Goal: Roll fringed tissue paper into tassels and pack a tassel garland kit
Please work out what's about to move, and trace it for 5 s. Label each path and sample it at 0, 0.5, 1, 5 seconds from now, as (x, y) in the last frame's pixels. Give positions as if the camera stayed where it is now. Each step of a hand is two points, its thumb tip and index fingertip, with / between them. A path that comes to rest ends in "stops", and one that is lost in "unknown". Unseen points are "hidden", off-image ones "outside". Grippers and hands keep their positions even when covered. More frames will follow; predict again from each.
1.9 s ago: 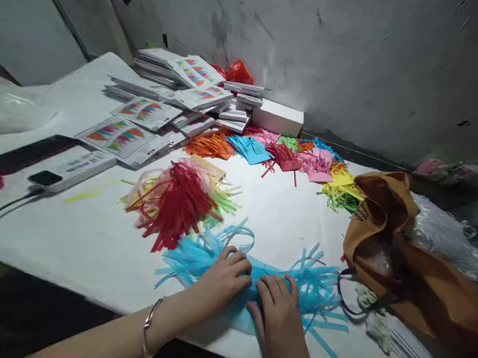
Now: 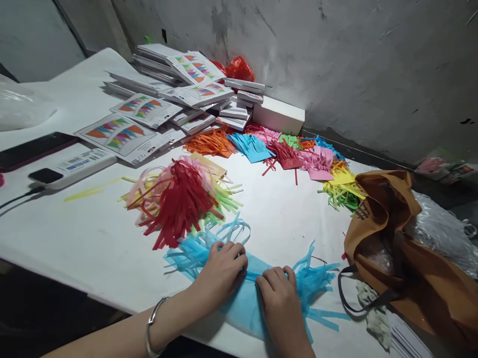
light blue fringed tissue sheet: (252, 275) (257, 276) (260, 274) (294, 299)
left hand: (241, 268)/(244, 271) (248, 265)/(246, 272) (253, 271)/(248, 277) (299, 346)/(296, 316)
right hand: (265, 280)/(257, 287) (270, 277)/(262, 282) (275, 277)/(264, 278) unknown

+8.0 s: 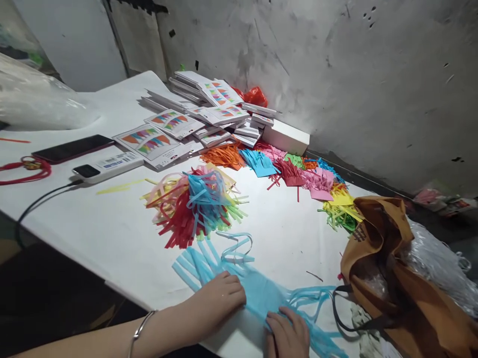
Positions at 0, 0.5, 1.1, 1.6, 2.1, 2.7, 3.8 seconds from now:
left hand: (237, 300)/(241, 309) (246, 275)/(247, 277) (248, 292)/(252, 300) (251, 272)/(245, 281) (253, 288)/(256, 289) (244, 280)/(241, 291) (247, 290)/(244, 298)
right hand: (272, 326)/(264, 321) (280, 292)/(280, 283) (271, 312)/(264, 306) (281, 291)/(278, 301) (267, 302)/(261, 297) (276, 305)/(273, 310) (276, 316)/(268, 314)

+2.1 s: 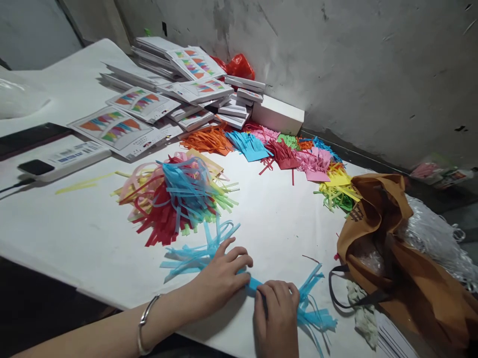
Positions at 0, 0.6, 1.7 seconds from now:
light blue fringed tissue sheet: (254, 284) (250, 288) (250, 294)
left hand: (245, 279)/(249, 280) (235, 272)/(233, 282) (239, 281)/(236, 290)
right hand: (260, 292)/(254, 287) (270, 292)/(267, 298) (270, 303)/(262, 302)

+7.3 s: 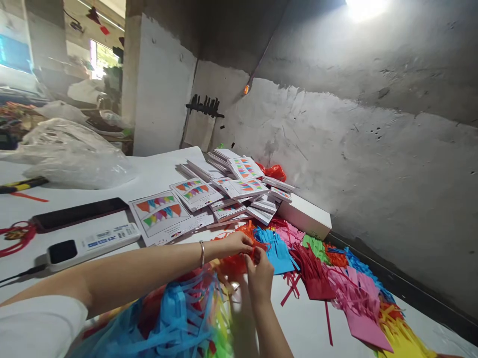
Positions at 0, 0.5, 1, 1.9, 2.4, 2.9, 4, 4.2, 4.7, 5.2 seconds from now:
left hand: (254, 251)/(252, 251) (256, 252)/(254, 252) (253, 260)/(254, 255) (259, 268)/(258, 265) (253, 265)/(256, 269) (248, 270)/(249, 274) (247, 266)/(256, 269) (248, 265)/(257, 268) (256, 264)/(251, 269) (260, 261)/(246, 266)
right hand: (250, 255)/(251, 249) (253, 275)/(251, 281) (251, 269)/(251, 266) (264, 260)/(262, 264) (266, 258)/(265, 260) (258, 260)/(260, 268) (254, 260)/(254, 265) (256, 258)/(255, 264) (253, 259)/(254, 269) (260, 271)/(255, 267)

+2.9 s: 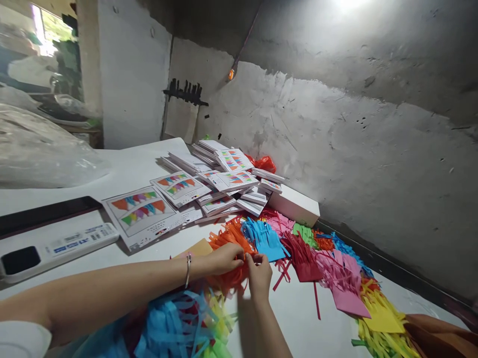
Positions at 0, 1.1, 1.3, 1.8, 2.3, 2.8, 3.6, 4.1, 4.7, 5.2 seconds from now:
left hand: (239, 262)/(240, 265) (238, 258)/(248, 260) (239, 257)/(248, 259) (247, 255)/(242, 261) (250, 252)/(237, 258) (251, 253)/(240, 260) (245, 255)/(241, 261) (244, 255)/(242, 261) (249, 258)/(247, 261) (246, 257)/(246, 261)
right hand: (249, 252)/(251, 259) (244, 252)/(245, 257) (246, 250)/(246, 256) (244, 252)/(245, 260) (251, 262)/(246, 259) (247, 260)/(241, 259) (245, 255)/(248, 266) (253, 260)/(251, 267) (250, 260)/(253, 267) (249, 256)/(252, 267)

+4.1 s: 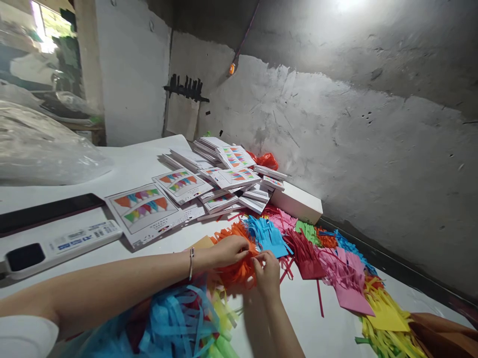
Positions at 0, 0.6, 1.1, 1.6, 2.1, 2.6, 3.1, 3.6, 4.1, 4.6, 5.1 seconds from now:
stack of orange fringed tissue: (235, 257) (235, 255) (236, 256) (236, 255) (235, 257) (237, 263) (236, 264) (245, 263) (242, 208) (232, 222) (231, 229)
orange fringed tissue sheet: hidden hidden hidden hidden hidden hidden hidden (265, 261) (301, 269) (327, 305) outside
left hand: (247, 253)/(245, 258) (252, 256)/(249, 258) (249, 254)/(249, 258) (251, 255)/(249, 259) (246, 257)/(245, 261) (253, 253)/(255, 255) (255, 255)/(259, 256) (248, 239)/(248, 243) (230, 185)/(228, 186) (247, 209)/(243, 203) (305, 329)/(312, 335)
right hand: (255, 258)/(253, 264) (253, 257)/(256, 265) (252, 253)/(255, 265) (251, 253)/(254, 265) (255, 259)/(255, 253) (256, 250)/(256, 257) (256, 250)/(256, 257) (278, 249)/(277, 256) (331, 278)/(326, 275) (367, 313)/(358, 305) outside/(330, 340)

